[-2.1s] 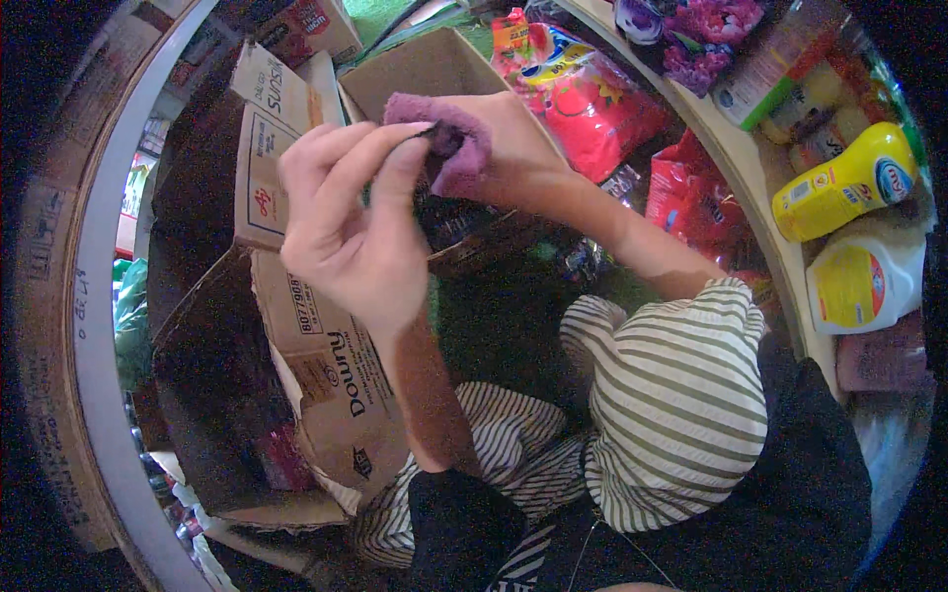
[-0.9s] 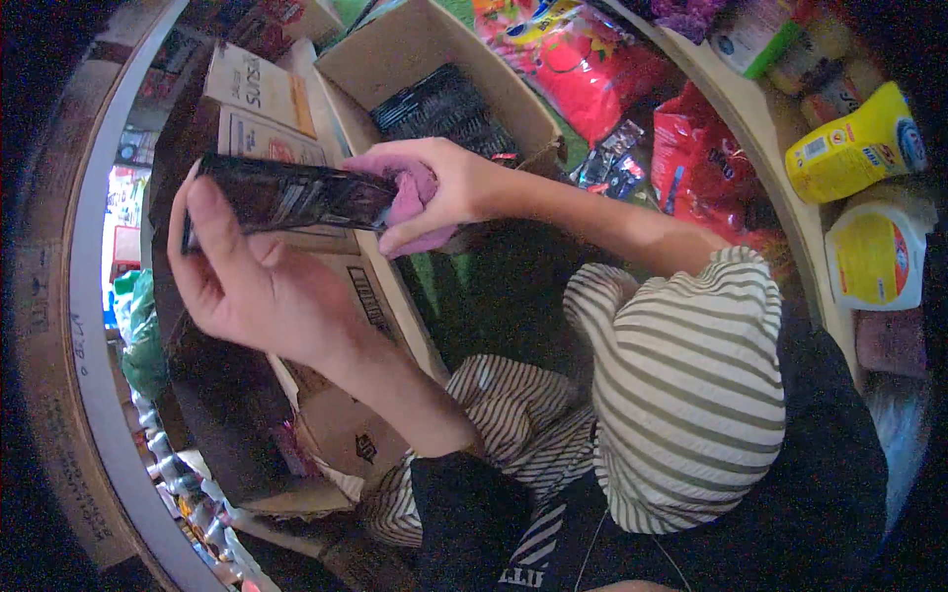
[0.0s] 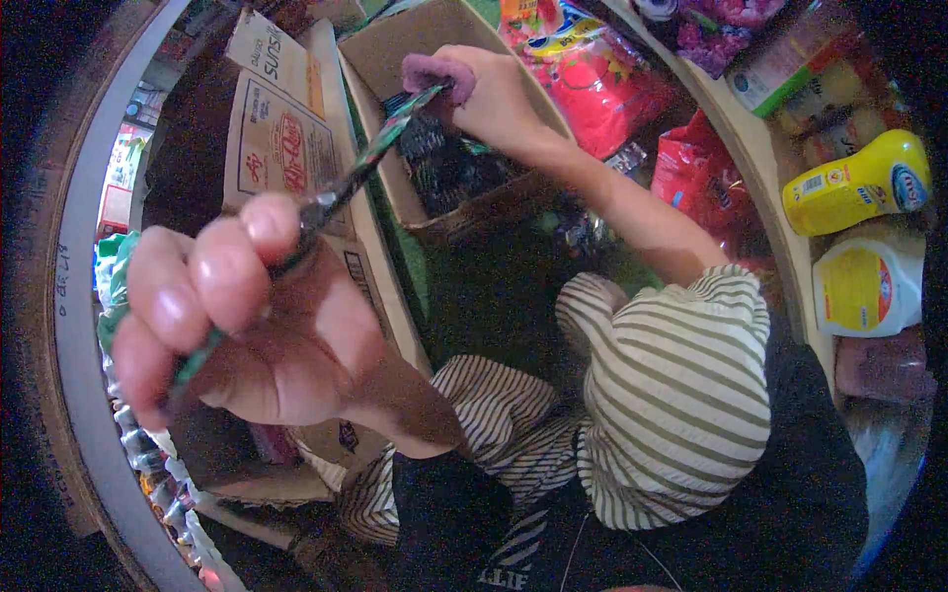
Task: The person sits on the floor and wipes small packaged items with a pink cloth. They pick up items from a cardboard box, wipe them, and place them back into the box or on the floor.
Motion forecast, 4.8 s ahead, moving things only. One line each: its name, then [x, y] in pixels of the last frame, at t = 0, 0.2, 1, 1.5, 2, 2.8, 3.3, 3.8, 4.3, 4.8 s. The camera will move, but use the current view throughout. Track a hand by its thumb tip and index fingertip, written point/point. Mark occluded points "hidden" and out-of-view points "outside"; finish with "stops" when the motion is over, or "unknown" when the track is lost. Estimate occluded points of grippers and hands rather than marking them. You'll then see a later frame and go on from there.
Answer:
pink cloth: [437, 75] [433, 50] [449, 73] [472, 48] [510, 15] [522, 58] [481, 52] [477, 89] [471, 62] [474, 60]
strip of dark Romano shampoo sachets: [363, 166] [422, 163] [483, 171] [583, 133] [636, 122] [527, 157] [575, 148] [331, 151] [358, 143] [345, 130]
left hand: [150, 421]/[170, 419] [334, 412]/[373, 359] [403, 87]/[441, 79] [604, 128]/[625, 148] [747, 321]/[691, 308] [530, 95]/[551, 118] [613, 159]/[606, 163] [303, 136]/[316, 108] [346, 178]/[363, 90] [319, 168]/[360, 69]
right hand: [429, 98]/[412, 70] [423, 65]/[419, 52] [442, 133]/[452, 49] [498, 57]/[469, 43] [519, 29]/[503, 14] [491, 74]/[477, 47] [477, 52]/[474, 26] [454, 138]/[468, 13] [423, 95]/outside [445, 106]/outside

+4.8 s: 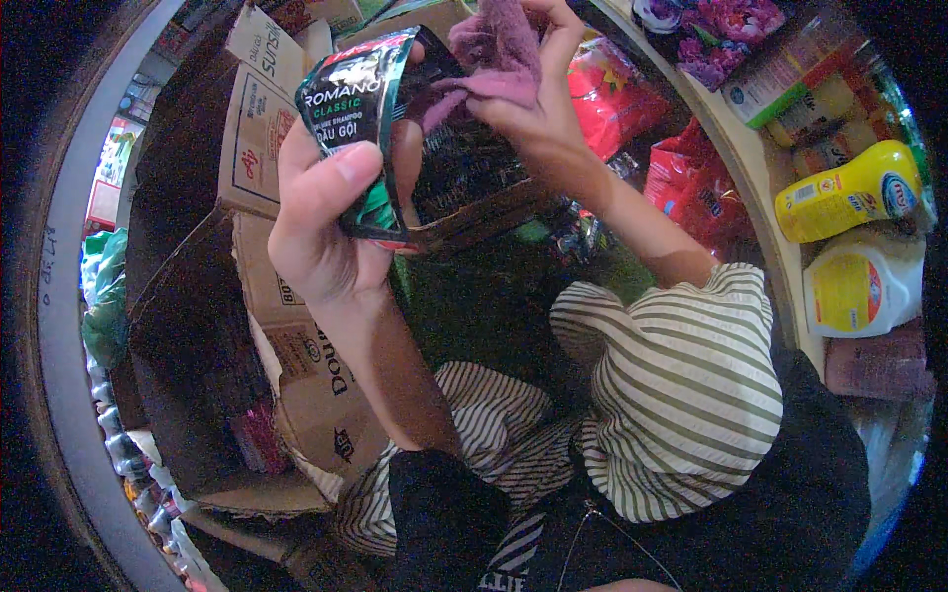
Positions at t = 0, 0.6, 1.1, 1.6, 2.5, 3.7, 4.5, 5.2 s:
pink cloth: [492, 62] [458, 95] [508, 59] [529, 61] [571, 29] [551, 49] [562, 35] [553, 30]
strip of dark Romano shampoo sachets: [363, 121] [372, 120] [517, 176] [564, 138] [576, 106] [562, 150] [568, 112] [566, 102]
left hand: [344, 153]/[385, 60] [370, 157]/[405, 69] [531, 88]/[562, 127] [610, 156]/[608, 197] [562, 101]/[559, 106] [564, 125]/[570, 137] [601, 127]/[584, 117] [660, 186]/[625, 186]
right hand: [460, 105]/outside [422, 160]/[444, 40] [490, 76]/[477, 48] [514, 54]/[497, 32] [558, 3]/outside [528, 64]/[508, 7] [529, 12]/outside [536, 23]/[527, 8]

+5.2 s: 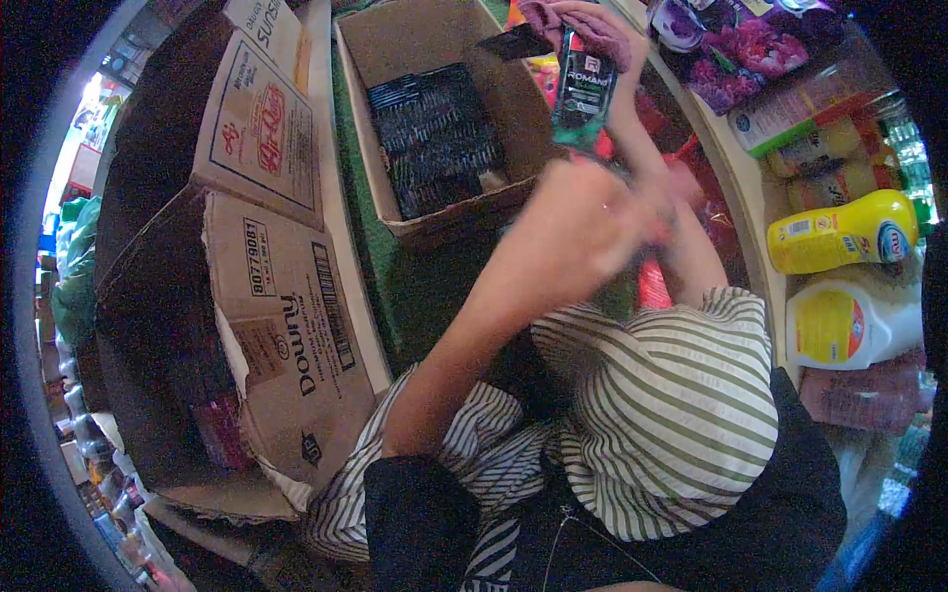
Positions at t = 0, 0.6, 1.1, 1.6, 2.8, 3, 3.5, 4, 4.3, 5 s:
pink cloth: [581, 27] [562, 35] [607, 10] [611, 23] [568, 87] [566, 86] [564, 83] [628, 43] [473, 86] [608, 97]
strip of dark Romano shampoo sachets: [585, 104] [599, 153] [633, 132] [703, 209] [519, 261] stops
strip of dark Romano shampoo sachets: hidden hidden hidden hidden hidden hidden hidden [423, 50] [443, 83] [535, 105]
left hand: [673, 207]/[632, 201] [616, 108]/[629, 158] [654, 257]/[613, 226] [688, 283]/[657, 277] [487, 166]/[486, 169] [488, 166]/[486, 169] [492, 137]/[504, 132] [410, 33]/[408, 25] [432, 55]/[431, 38] [589, 129]/[597, 118]
right hand: [564, 17]/outside [537, 33]/[525, 9] [596, 11]/outside [578, 32]/[580, 15] [548, 94]/[544, 71] [547, 86]/[531, 70] [539, 99]/[524, 67] [638, 47]/[621, 11] [441, 150]/outside [495, 109]/[509, 77]

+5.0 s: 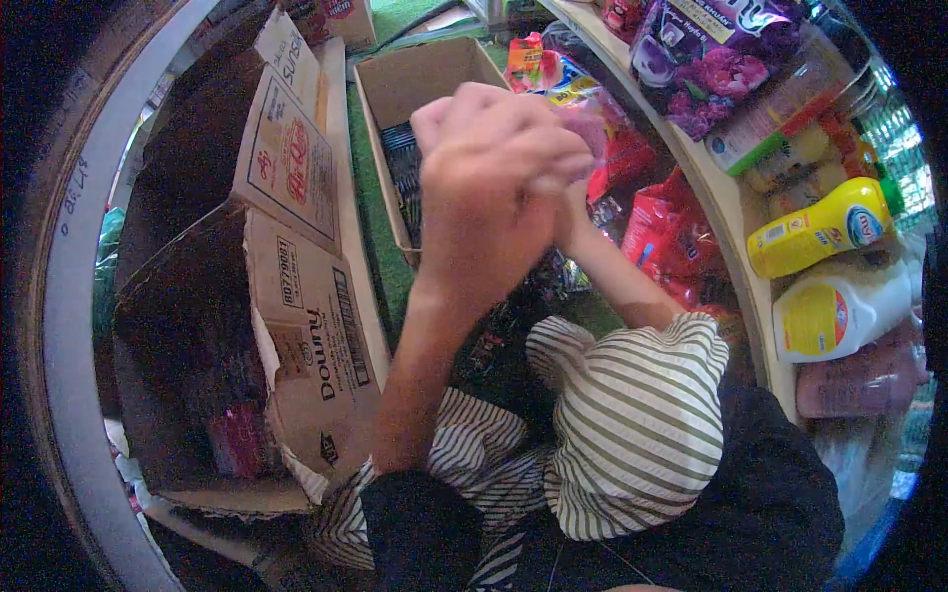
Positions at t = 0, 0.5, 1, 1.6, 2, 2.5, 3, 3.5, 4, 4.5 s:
pink cloth: [584, 136] [515, 118] [527, 22] [545, 101] [534, 111] [593, 45] [546, 120] [578, 86] [555, 101] [563, 108]
strip of dark Romano shampoo sachets: [522, 147] [572, 162] [542, 80] [581, 198] [617, 207] [599, 152] [575, 233] [607, 171] [593, 194] [626, 215]
left hand: [563, 163]/[569, 153] [692, 322]/[712, 293] [495, 88]/[498, 107] [591, 162]/[610, 180] [696, 325]/[666, 343] [609, 222]/[596, 194] [568, 161]/[580, 204] [636, 233]/[601, 271] [598, 176]/[607, 189] [639, 241]/[634, 246]
right hand: [492, 152]/[502, 125] [515, 111]/[502, 106] [506, 27]/[486, 14] [521, 116]/[508, 92] [517, 121]/[500, 93] [576, 48]/[563, 13] [523, 118]/[509, 95] [551, 82]/[536, 65] [534, 107]/[515, 84] [534, 104]/[517, 81]

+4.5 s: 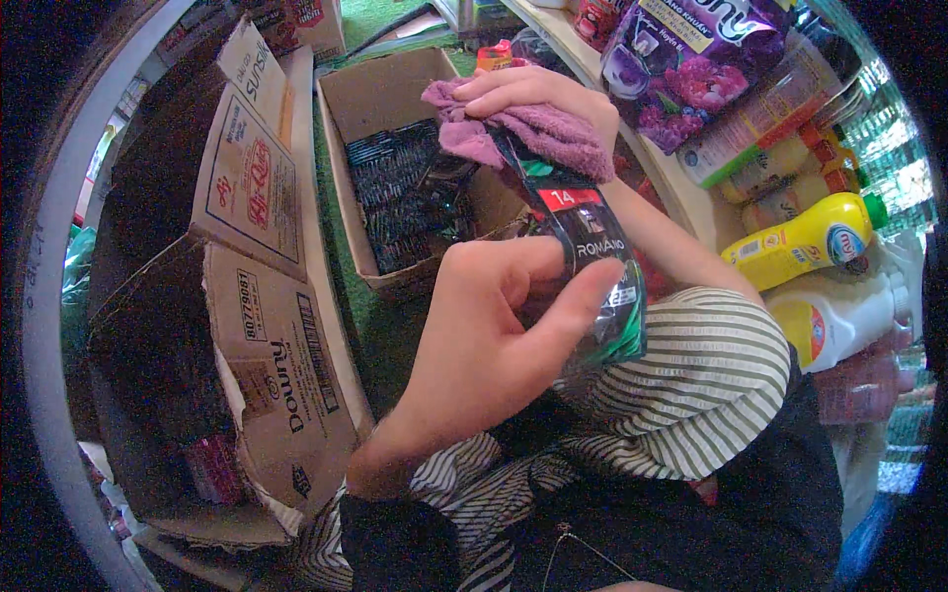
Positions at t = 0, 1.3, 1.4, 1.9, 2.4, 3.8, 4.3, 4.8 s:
pink cloth: [526, 133] [564, 88] [565, 85] [536, 90] [555, 112] [550, 107] [549, 117] [539, 120]
strip of dark Romano shampoo sachets: [590, 249] [580, 188] [606, 162] [603, 148] [561, 196] [525, 221] [518, 222] [535, 234]
left hand: [602, 278]/[598, 279] [482, 168]/[471, 155] [491, 168]/[477, 159] [481, 160]/[467, 163] [426, 138]/[415, 125] [507, 147]/[523, 129] [478, 167]/[481, 132] [541, 172]/[559, 206]
right hand: [495, 129]/[477, 105] [538, 98]/[512, 62] [546, 85]/[510, 68] [479, 119]/[432, 93] [506, 161]/[467, 130] [531, 101]/[520, 66] [528, 105]/[513, 73] [513, 123]/[503, 91]

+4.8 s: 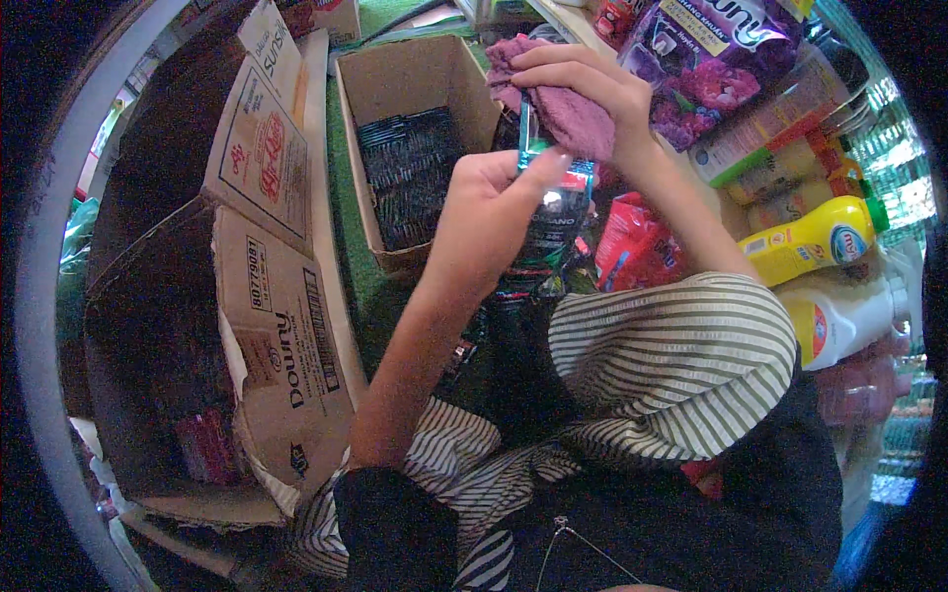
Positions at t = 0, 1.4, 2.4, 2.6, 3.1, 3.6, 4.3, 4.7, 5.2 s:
pink cloth: [560, 107] [554, 116] [610, 65] [564, 111] [613, 59] [550, 109] [587, 84] [558, 107] [547, 131]
strip of dark Romano shampoo sachets: [551, 215] [558, 217] [603, 177] [562, 196] [609, 151] [570, 210] [626, 185] [525, 193] [554, 215]
left hand: [561, 154]/[576, 189] [577, 174]/[587, 192] [623, 241]/[619, 227] [575, 161]/[589, 186] [620, 195]/[615, 181] [573, 150]/[576, 183] [676, 283]/[647, 280] [543, 142]/[555, 143] [560, 165]/[553, 194]
right hand: [534, 108]/[527, 76] [537, 99]/[522, 73] [579, 65]/[566, 33] [541, 101]/[530, 70] [583, 52]/[573, 14] [522, 112]/[505, 77] [559, 75]/[549, 52] [529, 118]/[516, 66] [515, 130]/[500, 104]

